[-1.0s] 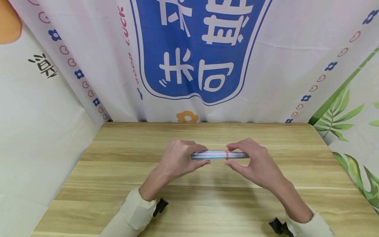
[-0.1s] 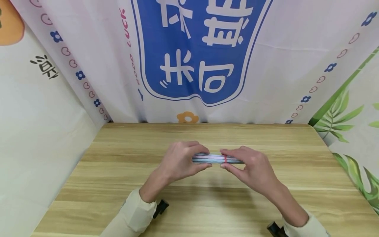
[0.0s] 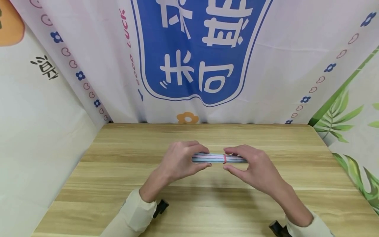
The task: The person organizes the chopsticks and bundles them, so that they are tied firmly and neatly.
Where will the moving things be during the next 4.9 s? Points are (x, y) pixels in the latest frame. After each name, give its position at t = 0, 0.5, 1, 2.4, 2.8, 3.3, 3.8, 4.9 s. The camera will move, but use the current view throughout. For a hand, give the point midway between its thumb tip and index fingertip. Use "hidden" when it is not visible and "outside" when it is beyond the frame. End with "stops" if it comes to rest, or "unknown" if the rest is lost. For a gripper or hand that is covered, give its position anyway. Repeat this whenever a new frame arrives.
bundle of pastel chopsticks: (216, 159) (215, 159) (216, 161) (216, 161) (216, 159) (216, 158) (217, 158) (212, 168)
red rubber band: (225, 159) (225, 159) (224, 161) (221, 161) (217, 159) (215, 158) (216, 158) (212, 168)
left hand: (204, 160) (202, 161) (205, 162) (205, 162) (201, 160) (199, 159) (196, 160) (184, 168)
right hand: (219, 160) (220, 162) (218, 162) (217, 163) (227, 162) (236, 161) (239, 162) (232, 172)

